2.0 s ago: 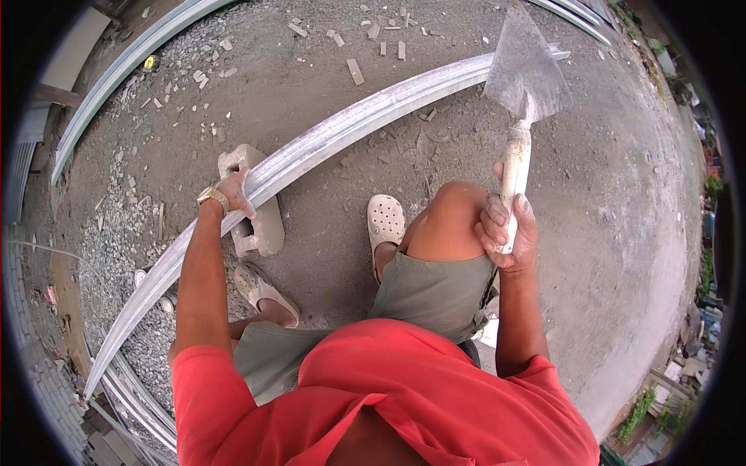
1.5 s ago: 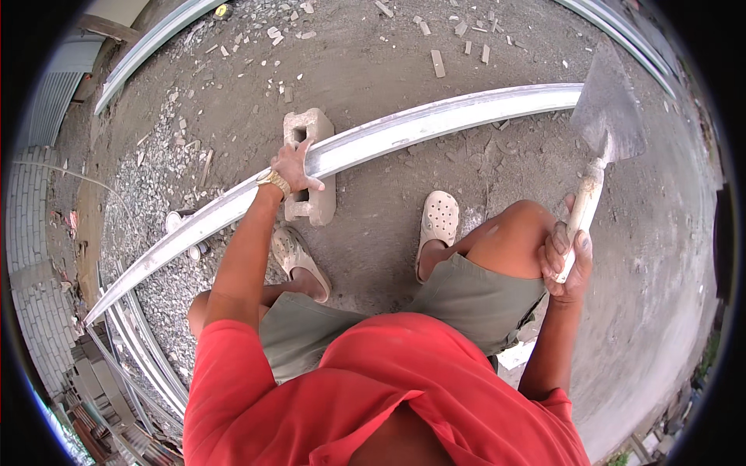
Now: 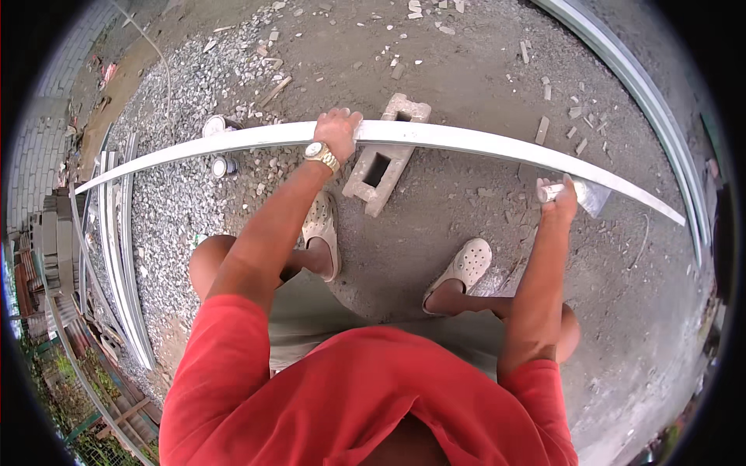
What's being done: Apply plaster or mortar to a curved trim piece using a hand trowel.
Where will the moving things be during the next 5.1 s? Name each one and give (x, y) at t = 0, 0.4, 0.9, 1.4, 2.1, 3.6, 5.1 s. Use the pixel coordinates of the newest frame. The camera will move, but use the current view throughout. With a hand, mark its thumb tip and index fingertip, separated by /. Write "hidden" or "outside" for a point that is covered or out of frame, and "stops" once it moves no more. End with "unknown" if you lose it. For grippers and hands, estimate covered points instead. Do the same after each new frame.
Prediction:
pointed hand trowel with white handle: (578, 195) (581, 208) (534, 176) (568, 170) (585, 160) (539, 192) (607, 242)
long whitish metal trim channel: (385, 132) (404, 129) (375, 128) (402, 134) (383, 155) (386, 159) (399, 137)
left hand: (348, 134)/(354, 119) (328, 141)/(325, 115) (350, 135)/(352, 118) (389, 143)/(392, 122) (365, 169)/(376, 149) (294, 130)/(253, 164) (305, 110)/(263, 126)
right hand: (564, 175)/(557, 173) (553, 226)/(560, 233) (511, 216)/(524, 202) (534, 206)/(550, 197) (574, 186)/(583, 177) (514, 232)/(530, 233) (593, 245)/(588, 248)

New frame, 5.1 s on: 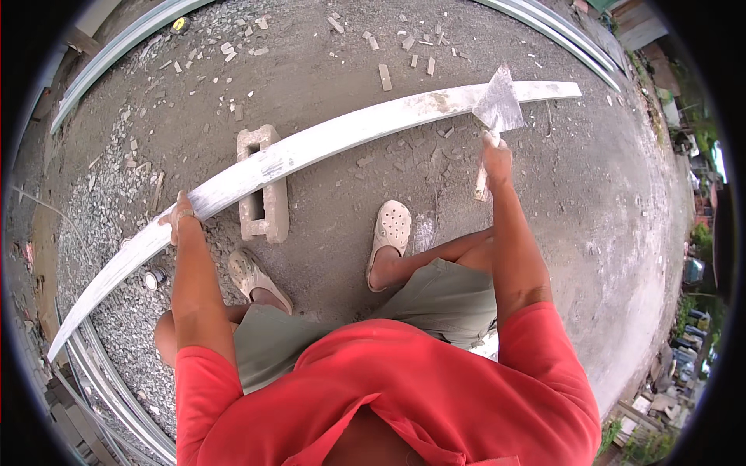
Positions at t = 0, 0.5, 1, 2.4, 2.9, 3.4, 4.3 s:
pointed hand trowel with white handle: (497, 123) (420, 122) (441, 125) (470, 117) (440, 120) (470, 110) (457, 105)
left hand: (182, 193)/(161, 226) (208, 231)/(168, 211) (200, 231)/(166, 210) stops
right hand: (484, 135)/(483, 141) (415, 140)/(425, 144) (434, 141)/(443, 145) (445, 135)/(453, 142) (435, 131)/(443, 137) (449, 128)/(449, 136) (439, 127)/(449, 133)

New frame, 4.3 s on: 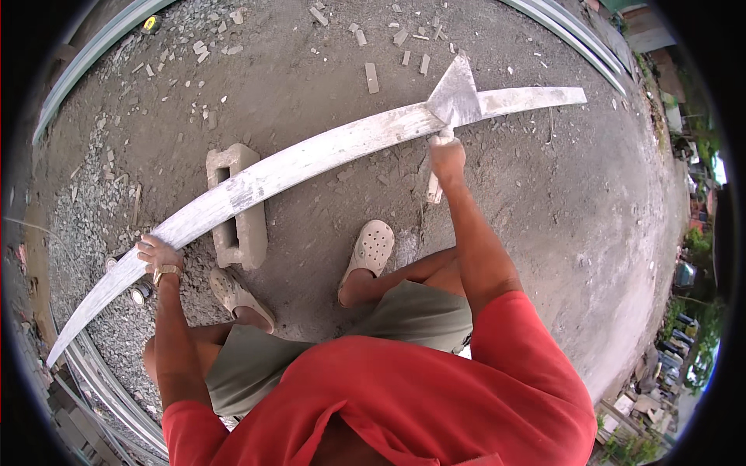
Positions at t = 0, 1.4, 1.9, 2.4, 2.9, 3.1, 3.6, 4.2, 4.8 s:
pointed hand trowel with white handle: (450, 118) (504, 103) (440, 112) (441, 109) (429, 119) (465, 122) (393, 121) (388, 129) (478, 128)
right hand: (428, 142)/(439, 148) (470, 126)/(479, 130) (432, 144)/(451, 139) (429, 146)/(446, 143) (425, 132)/(427, 140) (435, 127)/(432, 139) (372, 145)/(380, 151) (374, 153)/(384, 158) (451, 141)/(450, 150)

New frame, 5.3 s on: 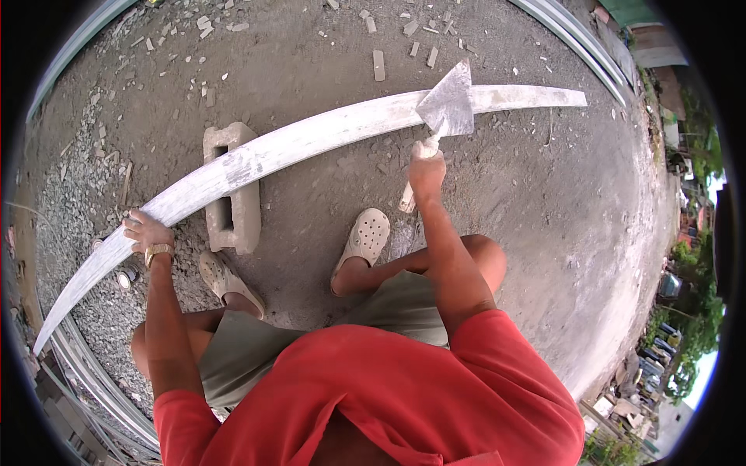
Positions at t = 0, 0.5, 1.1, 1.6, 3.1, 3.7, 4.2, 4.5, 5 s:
pointed hand trowel with white handle: (441, 126) (396, 135) (460, 130) (445, 121) (452, 121) (408, 141) (460, 111) (468, 110) (425, 109)
right hand: (412, 148)/(420, 153) (386, 157)/(395, 161) (426, 147)/(429, 154) (408, 144)/(412, 151) (421, 144)/(427, 151) (381, 171)/(384, 177) (430, 128)/(433, 139) (446, 124)/(453, 136) (409, 135)/(418, 141)

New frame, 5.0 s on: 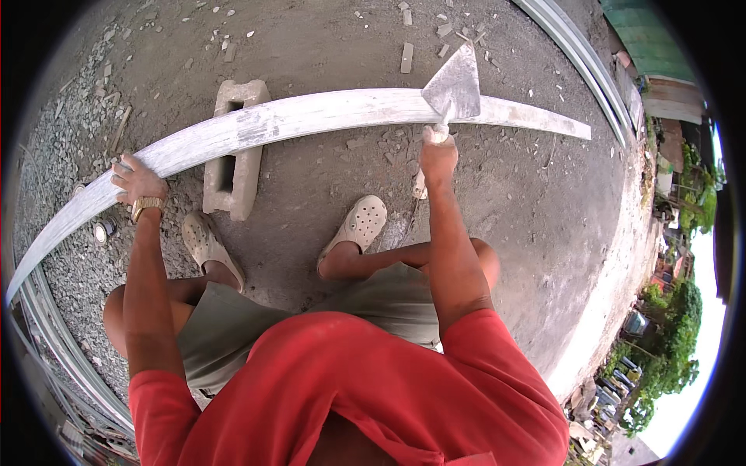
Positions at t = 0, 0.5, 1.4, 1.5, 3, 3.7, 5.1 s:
pointed hand trowel with white handle: (449, 110) (380, 112) (505, 143) (507, 147) (442, 198) (404, 169) (122, 242)
long whitish metal trim channel: (254, 126) (251, 122) (242, 140) (234, 143) (211, 146) (212, 161) (166, 200)
left hand: (141, 175)/(123, 155) (144, 174)/(123, 152) (307, 141)/(316, 105) (298, 148)/(306, 108) (154, 204)/(141, 161) (173, 201)/(160, 169) (26, 271)/(28, 248)
right hand: (428, 131)/(434, 139) (368, 143)/(380, 146) (484, 165)/(478, 172) (487, 169)/(481, 177) (448, 214)/(425, 216) (400, 192)/(395, 195) (136, 243)/(151, 250)

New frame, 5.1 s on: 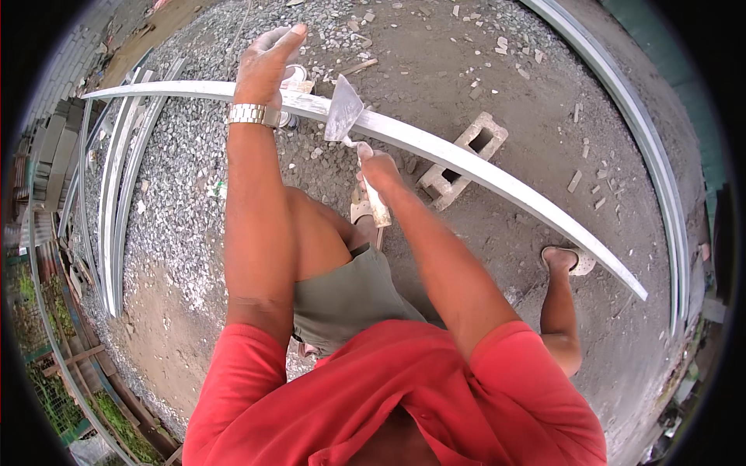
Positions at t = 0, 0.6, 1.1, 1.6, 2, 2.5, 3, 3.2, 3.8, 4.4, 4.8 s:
pointed hand trowel with white handle: (346, 135) (516, 230) (341, 114) (511, 236) (446, 204) (577, 270) (503, 232) (556, 250) (602, 291) (617, 288) (617, 266)
long whitish metal trim channel: (431, 147) (431, 147) (431, 147) (431, 147) (431, 147) (431, 147) (431, 147) (431, 147) (480, 166) (475, 148) (459, 150)
left hand: (305, 31)/(294, 30) (285, 46)/(275, 38) (308, 48)/(286, 37) (285, 60)/(271, 47) (353, 60)/(332, 42) (449, 94)/(436, 61) (468, 127)/(459, 94) (460, 134)/(460, 102) (442, 167)/(464, 131) (412, 150)/(425, 98) (394, 134)/(407, 104)
right hand: (363, 147)/(361, 165) (520, 244)/(505, 261) (358, 131)/(356, 153) (518, 247)/(506, 266) (464, 218)/(457, 230) (572, 284)/(557, 291) (516, 250)/(505, 258) (557, 270)/(540, 278) (595, 303)/(580, 301) (609, 284)/(606, 284) (607, 259)/(603, 262)

